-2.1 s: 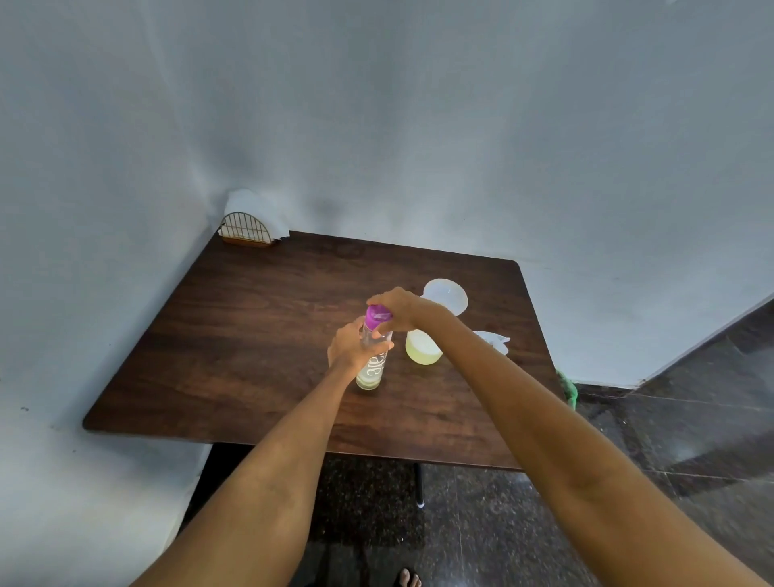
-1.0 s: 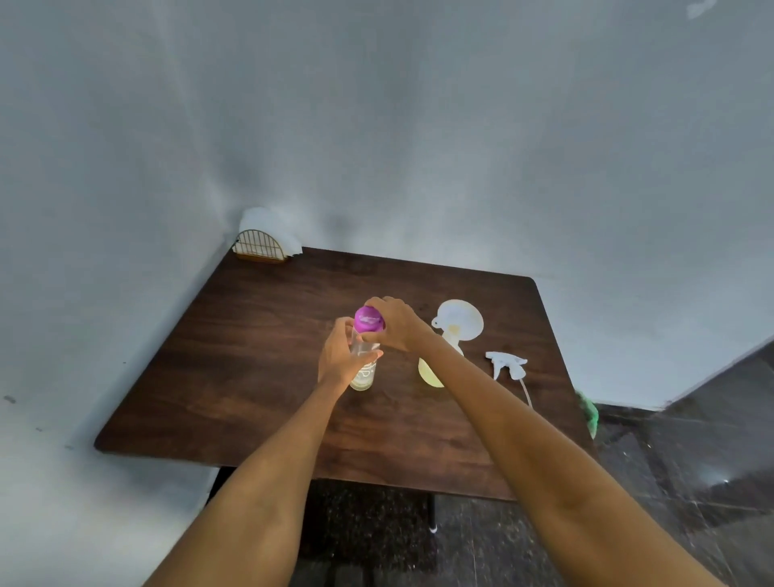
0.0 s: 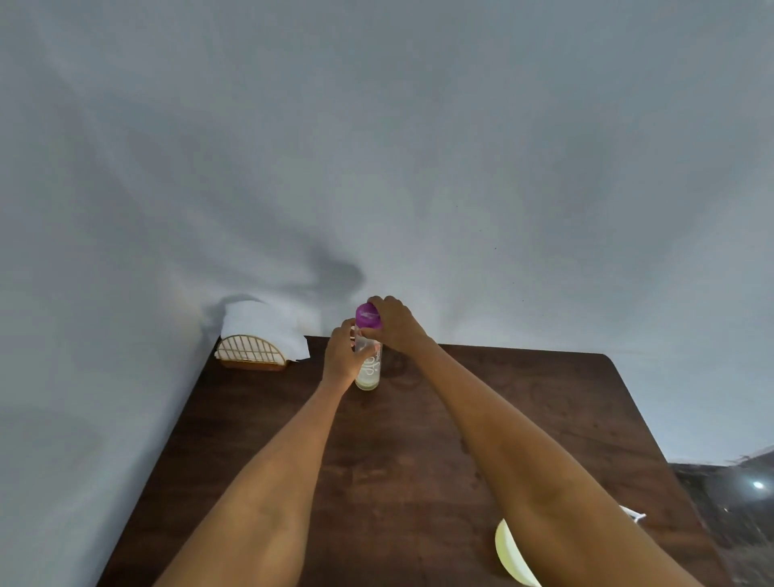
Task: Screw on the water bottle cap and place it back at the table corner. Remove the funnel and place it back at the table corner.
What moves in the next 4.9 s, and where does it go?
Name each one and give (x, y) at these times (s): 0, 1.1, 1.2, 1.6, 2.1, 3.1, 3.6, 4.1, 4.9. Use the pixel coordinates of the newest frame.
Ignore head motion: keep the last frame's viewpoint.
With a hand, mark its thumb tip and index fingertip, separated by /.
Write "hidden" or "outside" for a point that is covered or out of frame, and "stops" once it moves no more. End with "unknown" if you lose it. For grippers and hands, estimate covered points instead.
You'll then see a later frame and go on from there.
white plastic funnel: (585, 527) (585, 527) (585, 527) (585, 527) (578, 525) (588, 518) (593, 526) (599, 529) (604, 531)
translucent spray bottle with yellow liquid: (515, 551) (515, 551) (515, 551) (515, 551) (515, 551) (532, 543) (530, 538) (528, 534) (524, 531)
left hand: (375, 349)/(358, 332) (401, 500)/(367, 458) (420, 548)/(388, 501) outside/(465, 568) (550, 583)/(524, 521) (558, 556)/(530, 510) (569, 548)/(530, 511) (568, 546)/(533, 510) (565, 552)/(532, 506)
right hand: (360, 331)/(370, 304) (397, 465)/(401, 425) (415, 524)/(414, 483) (545, 578)/(532, 559) (610, 551)/(601, 558) (632, 526)/(612, 518) (637, 528)/(615, 522) (641, 523)/(620, 509) (640, 520)/(623, 505)

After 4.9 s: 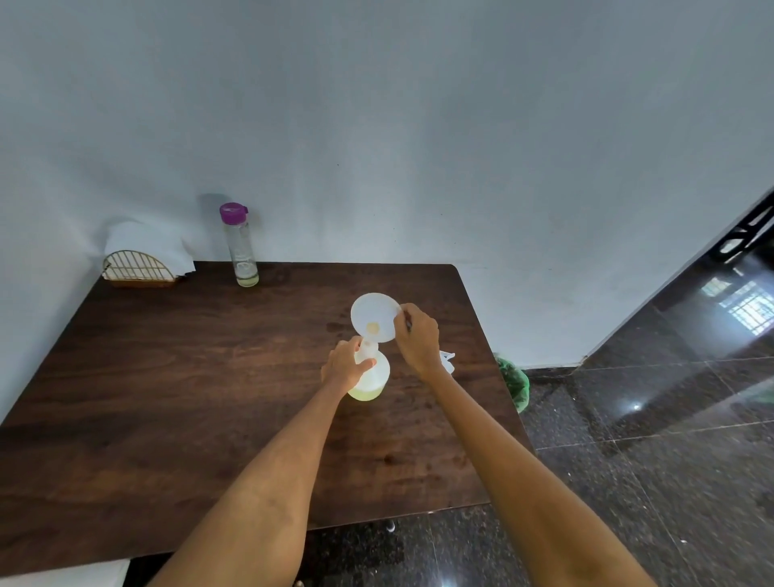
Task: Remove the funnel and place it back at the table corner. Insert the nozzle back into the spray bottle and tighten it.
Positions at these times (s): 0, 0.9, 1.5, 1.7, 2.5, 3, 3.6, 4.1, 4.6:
white plastic funnel: (375, 317) (283, 259) (284, 269) (284, 269) (291, 275) stops
white trigger spray nozzle with tube: (446, 362) (446, 362) (446, 362) (446, 362) (446, 362) (424, 372) (435, 271) (476, 238) (468, 254)
left hand: (375, 359)/(359, 340) (237, 317)/(246, 315) (268, 294)/(273, 289) (266, 296)/(271, 291) (314, 378)/(323, 361) (377, 365)/(363, 345) stops
right hand: (400, 310)/(397, 310) (296, 266)/(294, 256) (310, 282)/(306, 280) (310, 279)/(307, 281) (414, 342)/(415, 339) (433, 386)/(432, 365) (434, 279)/(438, 272) (459, 242)/(464, 239) (454, 253)/(460, 246)

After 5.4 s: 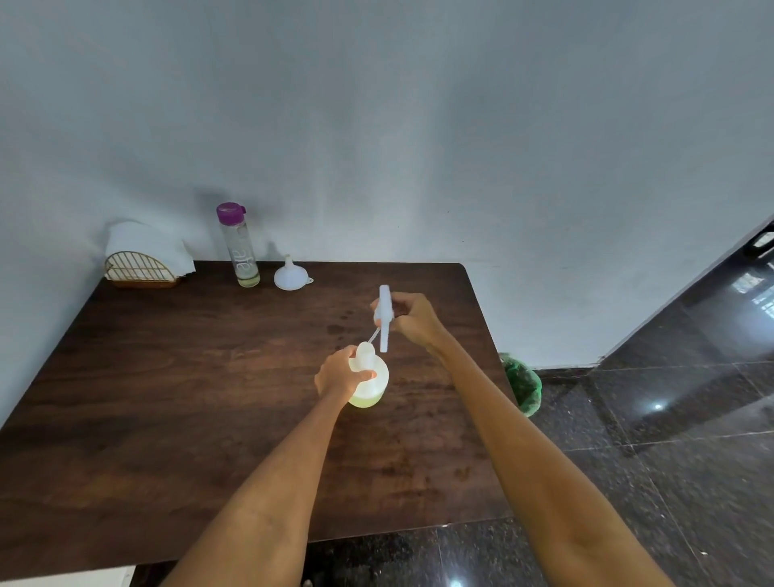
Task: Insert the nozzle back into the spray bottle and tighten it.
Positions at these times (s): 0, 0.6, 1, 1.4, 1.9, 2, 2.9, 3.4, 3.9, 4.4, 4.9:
white trigger spray nozzle with tube: (385, 315) (363, 336) (363, 344) (363, 345) (368, 339) (366, 336) (361, 335) (358, 349) (353, 341) (355, 331) (361, 327)
left hand: (376, 369)/(356, 348) (374, 367)/(354, 355) (360, 374)/(356, 363) (344, 353)/(338, 354) (349, 330)/(352, 332) (344, 327)/(349, 328) (378, 368)/(356, 350) (372, 373)/(350, 355) (378, 372)/(351, 352) (371, 373)/(354, 351) (370, 373)/(355, 352)
right hand: (378, 317)/(375, 310) (355, 347)/(367, 338) (352, 355)/(373, 350) (354, 351)/(375, 352) (350, 351)/(373, 347) (353, 353)/(367, 340) (353, 347)/(367, 335) (362, 354)/(360, 340) (358, 351)/(355, 333) (355, 350)/(365, 339) (345, 350)/(354, 325)

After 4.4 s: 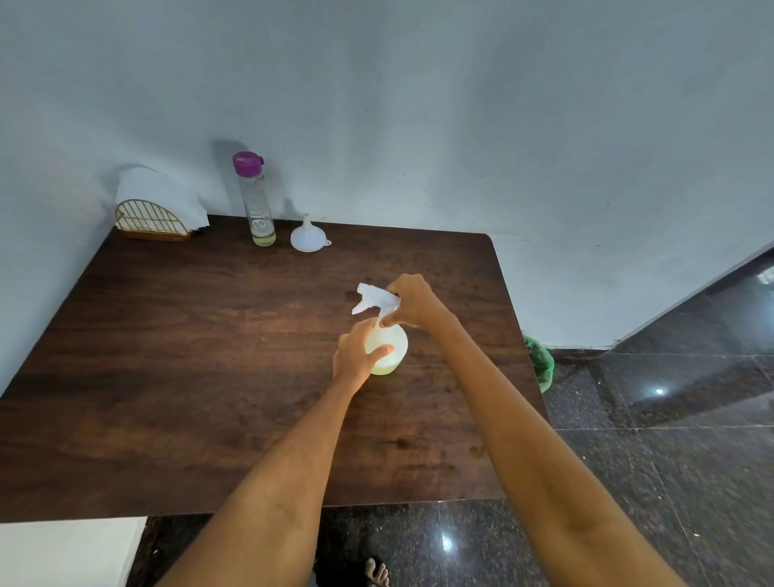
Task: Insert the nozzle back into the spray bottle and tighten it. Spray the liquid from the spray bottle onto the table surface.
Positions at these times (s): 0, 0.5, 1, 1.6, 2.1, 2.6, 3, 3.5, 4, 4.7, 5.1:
translucent spray bottle with yellow liquid: (386, 347) (386, 349) (382, 349) (383, 349) (386, 348) (386, 347) (386, 348) (385, 349) (382, 350) (395, 400) (412, 439)
white trigger spray nozzle with tube: (376, 299) (384, 296) (386, 297) (388, 299) (387, 295) (392, 297) (391, 297) (391, 296) (391, 297) (390, 325) (390, 349)
left hand: (391, 344)/(374, 320) (391, 344)/(375, 321) (391, 341)/(377, 321) (391, 342)/(374, 319) (392, 342)/(373, 320) (391, 342)/(373, 319) (393, 343)/(374, 319) (395, 346)/(376, 321) (394, 343)/(376, 324) (412, 426)/(387, 368) (386, 469)/(366, 437)
right hand: (378, 319)/(389, 308) (368, 319)/(378, 293) (379, 323)/(385, 300) (379, 321)/(400, 291) (384, 322)/(399, 292) (385, 313)/(401, 295) (379, 315)/(395, 289) (375, 319)/(394, 289) (378, 316)/(403, 294) (374, 320)/(373, 332) (374, 351)/(368, 357)

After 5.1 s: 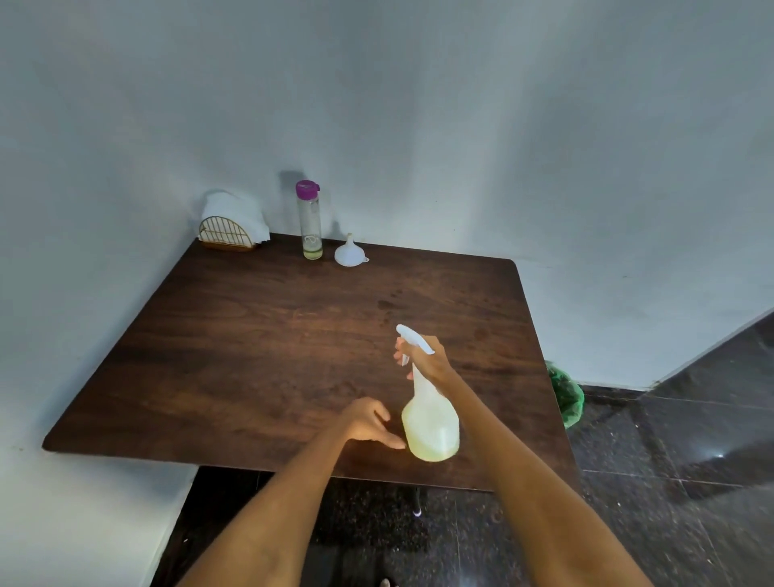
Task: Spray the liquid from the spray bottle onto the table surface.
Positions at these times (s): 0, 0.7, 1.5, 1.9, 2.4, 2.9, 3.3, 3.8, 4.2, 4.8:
translucent spray bottle with yellow liquid: (429, 420) (436, 454) (442, 478) (428, 472) (390, 401) (402, 302) (398, 253) (394, 254) (405, 251) (409, 252)
white trigger spray nozzle with tube: (414, 340) (391, 374) (415, 386) (409, 379) (372, 313) (399, 242) (402, 195) (400, 206) (408, 209) (415, 211)
left hand: (404, 445)/(388, 420) (334, 408)/(337, 408) (341, 416)/(344, 412) (342, 415)/(345, 410) (322, 377)/(328, 373) (346, 306)/(348, 307) (353, 285)/(344, 276) (356, 293)/(340, 276) stops
right hand: (400, 340)/(395, 346) (383, 364)/(387, 382) (412, 381)/(427, 389) (403, 373)/(418, 382) (374, 321)/(370, 326) (392, 255)/(393, 255) (385, 211)/(399, 216) (386, 238)/(403, 235) (400, 238)/(412, 231) (407, 240)/(416, 230)

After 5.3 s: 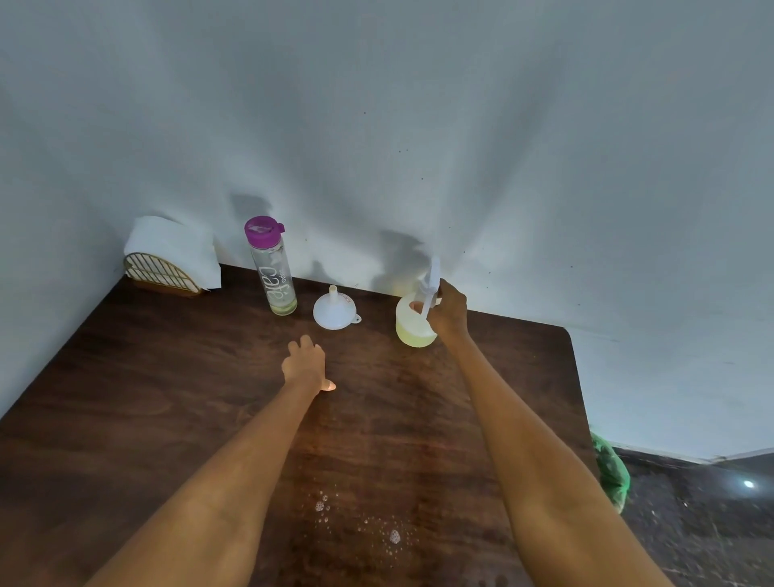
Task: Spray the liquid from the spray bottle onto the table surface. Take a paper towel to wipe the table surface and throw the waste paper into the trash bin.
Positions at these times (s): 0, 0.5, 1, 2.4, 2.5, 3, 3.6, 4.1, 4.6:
white paper towel: hidden hidden hidden (147, 231) (136, 215) (121, 288) (224, 445) outside outside
left hand: (333, 383)/(314, 349) (329, 383)/(316, 346) (166, 382)/(164, 357) (136, 363)/(118, 318) (134, 358)/(118, 320) (66, 290)/(137, 310) (185, 433)/(163, 401) outside/(264, 560) outside
right hand: (410, 303)/(427, 290) (404, 355)/(423, 336) (237, 348)/(241, 334) (152, 222)/(157, 219) (141, 204)/(141, 201) (124, 270)/(119, 268) (255, 436)/(267, 417) outside/(324, 548) outside

